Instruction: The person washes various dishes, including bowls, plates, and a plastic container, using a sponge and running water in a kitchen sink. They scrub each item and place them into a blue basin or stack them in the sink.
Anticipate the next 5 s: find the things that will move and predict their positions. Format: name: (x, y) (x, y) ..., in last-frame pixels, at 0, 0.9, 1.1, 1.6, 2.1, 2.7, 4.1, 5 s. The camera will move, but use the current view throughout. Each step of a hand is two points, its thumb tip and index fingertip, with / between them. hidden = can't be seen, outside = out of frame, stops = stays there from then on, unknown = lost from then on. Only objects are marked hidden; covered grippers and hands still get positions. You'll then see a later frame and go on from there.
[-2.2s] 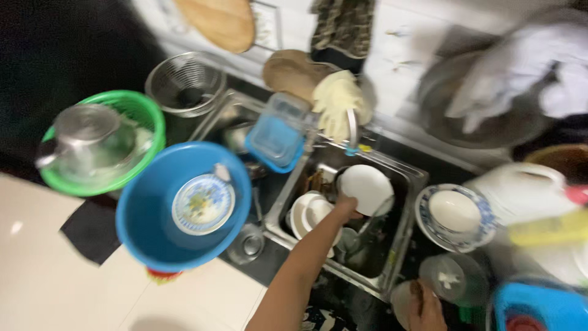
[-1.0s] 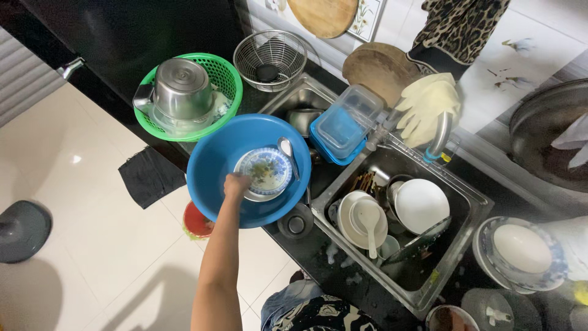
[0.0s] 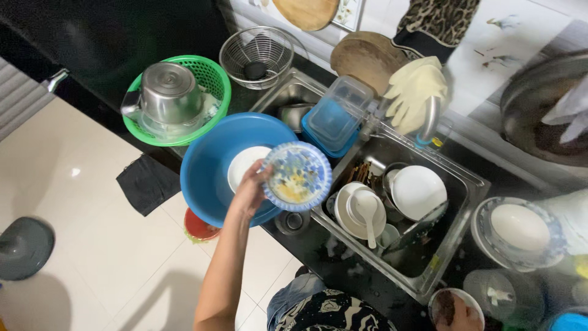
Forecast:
small blue floral plate: (297, 177) (371, 205) (366, 186) (374, 167) (385, 162) (380, 168) (386, 158) (380, 166)
left hand: (270, 168)/(273, 162) (365, 194)/(366, 189) (358, 184)/(359, 181) (374, 172)/(367, 166) (381, 164)/(373, 157) (369, 163)/(367, 156) (398, 149)/(400, 154) (387, 148)/(394, 153)
right hand: (438, 302)/(451, 279) (461, 302)/(468, 295) (459, 254)/(459, 245) (378, 154)/(374, 141) (380, 146)/(377, 130) (378, 142)/(374, 135) (400, 148)/(399, 148) (397, 150)/(394, 150)

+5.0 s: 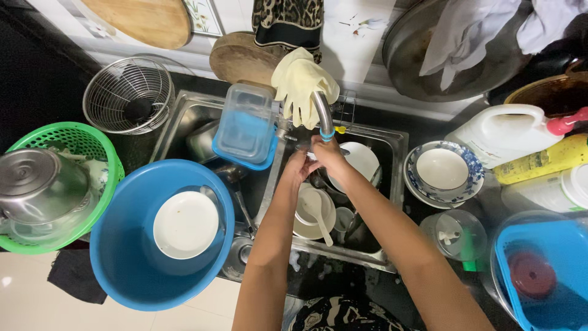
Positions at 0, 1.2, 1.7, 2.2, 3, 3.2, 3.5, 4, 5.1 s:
small blue floral plate: (311, 156) (302, 160) (304, 169) (302, 180) (334, 191) (335, 193) (324, 209) (319, 207) (329, 188)
brown scrubbing sponge: (412, 270) (412, 270) (412, 270) (412, 270) (409, 244) (344, 203) hidden hidden (360, 181)
left hand: (307, 143)/(315, 145) (308, 157)/(296, 152) (316, 165)/(305, 166) (306, 179)/(318, 173) (314, 191)/(314, 184) (311, 193)/(314, 188) (304, 194)/(308, 192) (299, 195)/(302, 195) (318, 183)/(318, 185)
right hand: (315, 144)/(312, 145) (303, 159)/(298, 154) (291, 142)/(290, 141) (306, 187)/(300, 175) (406, 242)/(410, 227) (343, 219)/(341, 202) (327, 204)/(320, 183) (323, 194)/(327, 173) (349, 173)/(357, 170)

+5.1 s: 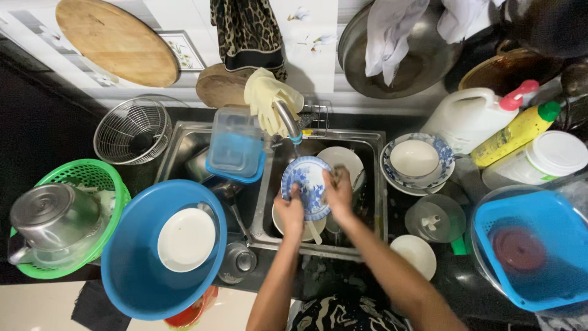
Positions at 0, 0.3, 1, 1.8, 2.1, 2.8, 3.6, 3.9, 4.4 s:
small blue floral plate: (308, 188) (310, 181) (315, 199) (306, 201) (312, 194) (318, 204) (309, 196) (309, 194) (311, 207)
brown scrubbing sponge: (340, 179) (344, 185) (333, 173) (335, 196) (335, 205) (339, 194) (335, 193) (332, 193) (308, 197)
left hand: (296, 184)/(298, 187) (293, 190)/(308, 184) (308, 203)/(309, 196) (317, 213)/(315, 198) (316, 213)/(316, 202) (319, 215)/(320, 212) (309, 198)/(308, 192) (309, 198)/(308, 193) (315, 207)/(315, 195)
right hand: (324, 172)/(332, 168) (326, 186)/(334, 182) (326, 185)/(327, 177) (303, 188)/(296, 181) (337, 165)/(327, 175) (338, 176)/(331, 181) (335, 178)/(331, 176) (341, 160)/(331, 154) (313, 195)/(303, 172)

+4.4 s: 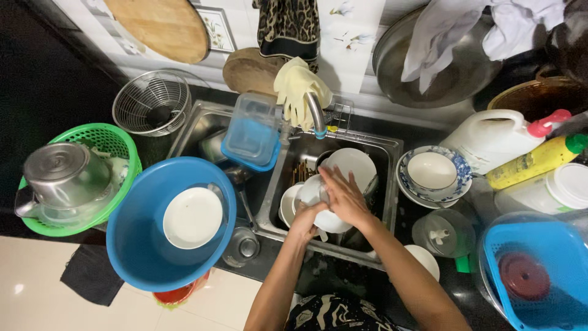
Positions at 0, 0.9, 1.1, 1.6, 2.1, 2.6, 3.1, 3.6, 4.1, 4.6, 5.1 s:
small blue floral plate: (323, 203) (325, 194) (325, 202) (320, 200) (312, 216) (307, 206) (342, 176) (344, 183) (346, 185) (341, 183) (352, 175)
plain white plate: (193, 218) (193, 218) (193, 218) (193, 218) (193, 218) (193, 218) (193, 218) (194, 224) (195, 218) (149, 234) (281, 196)
brown scrubbing sponge: (325, 192) (352, 187) (333, 218) (335, 182) (326, 184) (318, 186) (360, 170) (356, 177) (354, 176) (335, 165) (290, 199)
left hand: (328, 204)/(328, 192) (301, 189)/(308, 192) (301, 190)/(317, 191) (304, 197)/(312, 196) (286, 202)/(300, 199) (280, 194)/(296, 192) (258, 202)/(259, 192) (178, 246)/(178, 245) (180, 240)/(181, 238) (130, 242)/(115, 232) (251, 192)/(256, 191)
right hand: (328, 192)/(321, 168) (336, 186)/(342, 180) (336, 218)/(329, 211) (322, 192)/(323, 178) (308, 203)/(310, 184) (315, 191)/(323, 173) (352, 165)/(352, 154) (341, 171)/(351, 159) (344, 179)/(352, 165) (338, 175)/(332, 155) (287, 212)/(287, 186)

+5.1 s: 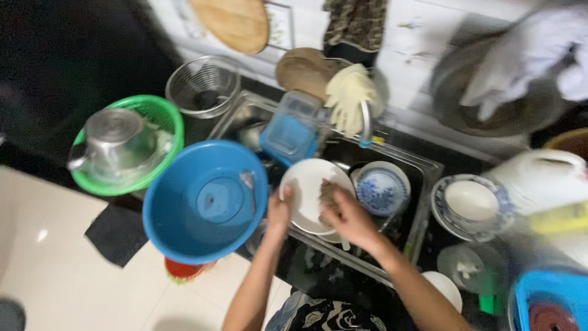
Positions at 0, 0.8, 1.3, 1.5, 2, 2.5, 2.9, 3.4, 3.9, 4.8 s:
plain white plate: (315, 196) (350, 228) (350, 221) (351, 224) (358, 204) (362, 219) (350, 192) (358, 229) (365, 222) (369, 220)
brown scrubbing sponge: (329, 200) (353, 199) (367, 198) (372, 198) (369, 216) (377, 194) (379, 224) (386, 230) (397, 218) (405, 197)
left hand: (289, 186)/(292, 187) (324, 209)/(332, 215) (329, 210)/(334, 211) (340, 223)/(339, 219) (346, 195)/(344, 195) (357, 193)/(353, 191) (337, 195)/(330, 187) (360, 221)/(368, 220) (355, 209)/(359, 207) (368, 238)/(369, 227)
right hand: (325, 211)/(328, 187) (348, 203)/(356, 178) (364, 195)/(372, 186) (366, 205)/(363, 195) (369, 202)/(365, 203) (375, 193)/(378, 188) (372, 215)/(371, 212) (394, 187)/(375, 190) (395, 183)/(389, 198) (398, 183)/(389, 185)

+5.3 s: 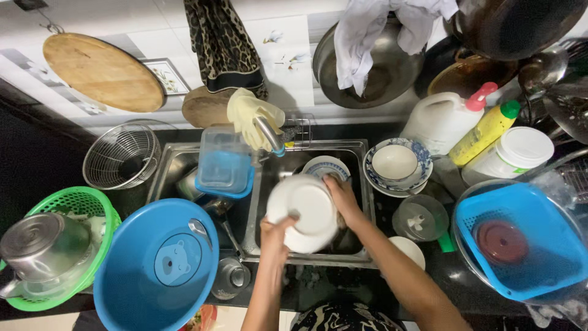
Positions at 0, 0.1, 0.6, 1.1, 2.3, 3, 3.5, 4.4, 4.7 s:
plain white plate: (302, 213) (293, 204) (303, 221) (311, 212) (298, 227) (306, 208) (306, 180) (326, 191) (326, 191)
brown scrubbing sponge: (336, 188) (327, 186) (299, 207) (328, 179) (299, 211) (296, 229) (390, 227) (396, 261) (397, 266)
left hand: (294, 220)/(289, 208) (288, 211)/(287, 204) (301, 223)/(297, 204) (318, 243)/(319, 244) (271, 225)/(284, 226) (271, 208)/(285, 211) (286, 184)/(296, 188) (219, 205)/(217, 200) (200, 236)/(192, 241)
right hand: (326, 175)/(320, 184) (323, 188)/(318, 192) (296, 212)/(290, 188) (335, 175)/(318, 180) (293, 212)/(290, 202) (293, 228)/(294, 214) (388, 223)/(384, 219) (383, 256)/(385, 235) (385, 265)/(386, 245)

